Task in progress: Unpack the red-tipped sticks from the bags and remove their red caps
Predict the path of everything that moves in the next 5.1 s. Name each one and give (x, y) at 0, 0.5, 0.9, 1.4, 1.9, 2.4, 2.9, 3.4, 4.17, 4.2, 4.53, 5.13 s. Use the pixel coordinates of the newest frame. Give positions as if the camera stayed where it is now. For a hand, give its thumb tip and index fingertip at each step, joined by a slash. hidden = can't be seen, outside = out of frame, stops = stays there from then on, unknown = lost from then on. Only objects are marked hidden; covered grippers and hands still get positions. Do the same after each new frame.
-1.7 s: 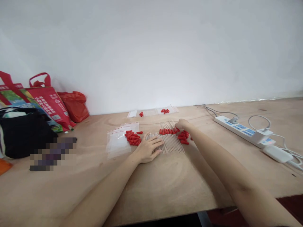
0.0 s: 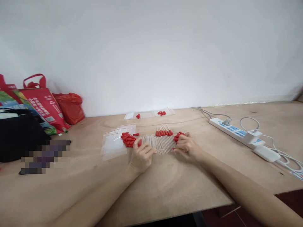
red cap: (175, 149) (189, 129) (186, 136) (187, 138) hidden hidden hidden hidden hidden hidden hidden hidden
clear stick: (159, 151) (157, 135) (161, 143) hidden hidden hidden hidden hidden hidden hidden hidden hidden
red cap: hidden hidden hidden (171, 132) (171, 133) (171, 132) (169, 144) (168, 145) (186, 127) (186, 128) (186, 132) (185, 134)
clear stick: hidden hidden hidden (168, 127) (168, 127) (163, 131) (160, 145) (161, 146) (159, 135) (159, 135) (165, 141) hidden
left hand: (156, 150)/(156, 152) (152, 141)/(158, 136) (164, 149)/(165, 144) (164, 156)/(165, 143) (163, 156)/(163, 144) (160, 146)/(162, 135) (160, 145)/(164, 143) (159, 144)/(162, 146) (155, 140)/(161, 136) (156, 140)/(162, 137) (163, 146)/(168, 142) (169, 158)/(169, 144)
right hand: (174, 149)/(178, 152) (189, 131)/(189, 129) (186, 135)/(187, 138) (190, 132)/(189, 133) (171, 132)/(172, 132) (173, 132)/(170, 129) (167, 146)/(166, 141) (169, 146)/(172, 146) (187, 129)/(187, 128) (186, 130)/(187, 129) (183, 132)/(184, 133) (186, 129)/(185, 130)

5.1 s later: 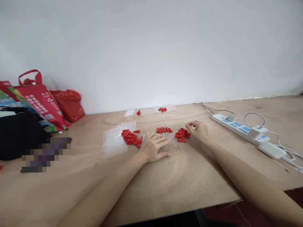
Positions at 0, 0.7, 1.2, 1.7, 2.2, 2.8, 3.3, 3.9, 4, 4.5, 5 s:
red cap: (170, 131) (170, 130) (177, 124) (171, 134) (168, 144) (171, 144) (190, 120) (187, 128) (188, 128) (188, 131) hidden
clear stick: (167, 125) (166, 125) (171, 119) (164, 133) (161, 144) (163, 144) (153, 132) (160, 137) (161, 139) hidden hidden
left hand: (170, 155)/(170, 142) (166, 152)/(168, 144) (166, 152)/(168, 144) (162, 141)/(164, 134) (161, 142)/(160, 144) (162, 142)/(161, 145) (148, 137)/(152, 133) (157, 140)/(162, 140) (161, 142)/(164, 142) (167, 149)/(167, 141) (162, 148)/(162, 141)
right hand: (187, 126)/(186, 127) (168, 129)/(169, 128) (177, 126)/(174, 125) (176, 139)/(168, 135) (169, 145)/(169, 146) (172, 145)/(175, 149) (191, 122)/(188, 124) (187, 127)/(189, 128) (188, 127)/(189, 128) (188, 128)/(190, 133) (190, 127)/(191, 131)

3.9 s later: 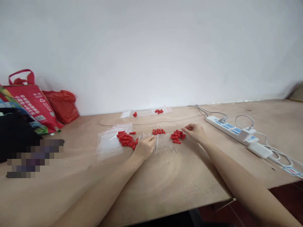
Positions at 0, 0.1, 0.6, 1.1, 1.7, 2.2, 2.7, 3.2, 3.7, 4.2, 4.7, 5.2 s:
red cap: hidden hidden hidden hidden (163, 131) (162, 132) (165, 139) (161, 149) (178, 128) (177, 126) (167, 137) (143, 136)
clear stick: hidden hidden hidden hidden (160, 126) (159, 127) (157, 138) (154, 150) (142, 145) (134, 132) (116, 129) (124, 129)
left hand: (153, 142)/(158, 142) (156, 143)/(160, 144) (163, 151)/(162, 142) (158, 150)/(158, 143) (157, 149)/(157, 143) (152, 148)/(155, 144) (155, 143)/(158, 134) (153, 148)/(154, 149) (141, 145)/(142, 146) (134, 135)/(138, 129) (116, 132)/(117, 129) (121, 133)/(127, 131)
right hand: (183, 129)/(184, 130) (183, 129)/(185, 130) (183, 129)/(185, 134) (186, 129)/(187, 133) (186, 125)/(186, 129) (161, 132)/(164, 132) (165, 139)/(167, 140) (163, 148)/(164, 149) (179, 130)/(177, 132) (179, 129)/(178, 127) (166, 138)/(167, 139) (144, 138)/(146, 138)

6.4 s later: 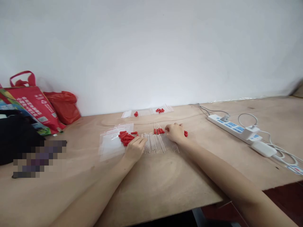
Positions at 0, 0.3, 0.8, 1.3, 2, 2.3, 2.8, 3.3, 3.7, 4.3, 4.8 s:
red cap: hidden hidden (158, 132) (160, 136) (159, 153) (160, 154) (186, 122) (183, 127) (186, 128) (185, 131) hidden
clear stick: hidden hidden (156, 127) (154, 132) (152, 153) (154, 154) (143, 138) (155, 137) (157, 142) hidden hidden
left hand: (144, 142)/(147, 143) (144, 145)/(147, 142) (142, 146)/(145, 142) (144, 142)/(146, 133) (151, 153)/(151, 154) (151, 153)/(152, 155) (141, 148)/(146, 139) (153, 140)/(156, 141) (157, 144)/(160, 145) (166, 155)/(162, 145) (160, 149)/(155, 144)
right hand: (166, 130)/(166, 132) (160, 130)/(161, 131) (159, 131)/(161, 132) (159, 135)/(160, 136) (159, 153)/(162, 154) (160, 157)/(164, 157) (186, 124)/(184, 122) (184, 127)/(185, 128) (185, 126)/(187, 132) (186, 127)/(186, 130) (166, 129)/(169, 130)

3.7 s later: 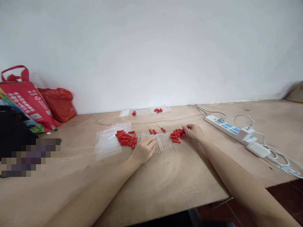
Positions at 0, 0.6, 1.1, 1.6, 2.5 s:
red-capped clear stick: (161, 128) (161, 128) (160, 128) (157, 124) (158, 148)
left hand: (155, 144)/(157, 144) (163, 154)/(159, 145) (158, 149)/(153, 144) (152, 143)/(151, 132) (154, 147)/(154, 149)
right hand: (183, 126)/(184, 132) (183, 127)/(184, 131) (164, 129)/(167, 130) (163, 127)/(163, 127) (165, 148)/(164, 149)

